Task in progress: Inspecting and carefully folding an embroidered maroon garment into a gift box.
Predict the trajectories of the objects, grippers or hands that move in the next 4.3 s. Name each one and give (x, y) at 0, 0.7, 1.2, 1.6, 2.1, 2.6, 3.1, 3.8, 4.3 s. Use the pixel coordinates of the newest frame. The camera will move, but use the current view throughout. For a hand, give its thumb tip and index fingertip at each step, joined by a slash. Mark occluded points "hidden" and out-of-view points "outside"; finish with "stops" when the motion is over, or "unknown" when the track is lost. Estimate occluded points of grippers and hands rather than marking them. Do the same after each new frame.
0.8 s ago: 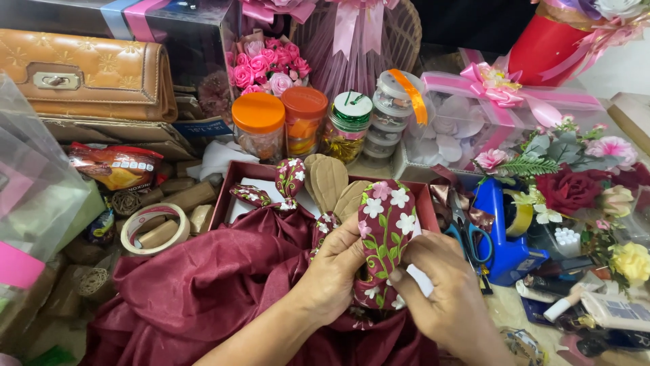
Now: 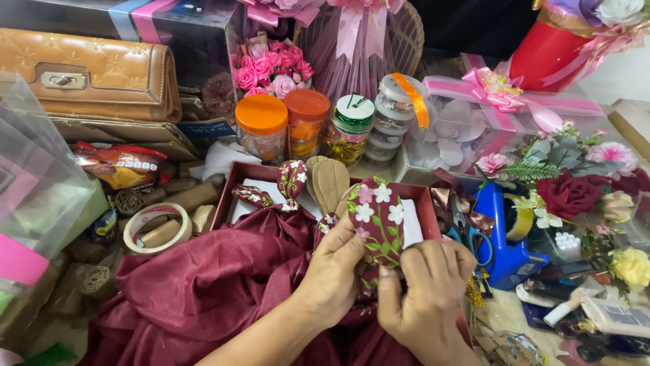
embroidered maroon garment: (378, 239) (405, 268) (405, 269) (403, 268) (413, 269) (419, 267) (416, 270) (396, 264) (386, 262)
left hand: (371, 231)/(383, 210) (400, 254)/(418, 229) (395, 248)/(399, 236) (393, 246)/(398, 240) (395, 255)/(395, 239) (426, 283)/(415, 238) (428, 288)/(420, 283) (397, 272)/(402, 272) (397, 266)/(401, 253)
right hand: (385, 264)/(400, 275) (412, 255)/(388, 227) (421, 241)/(399, 216) (406, 251)/(405, 225) (420, 241)/(422, 210) (425, 239)/(427, 208) (423, 245)/(430, 219) (408, 236)/(410, 219) (396, 240)/(393, 215)

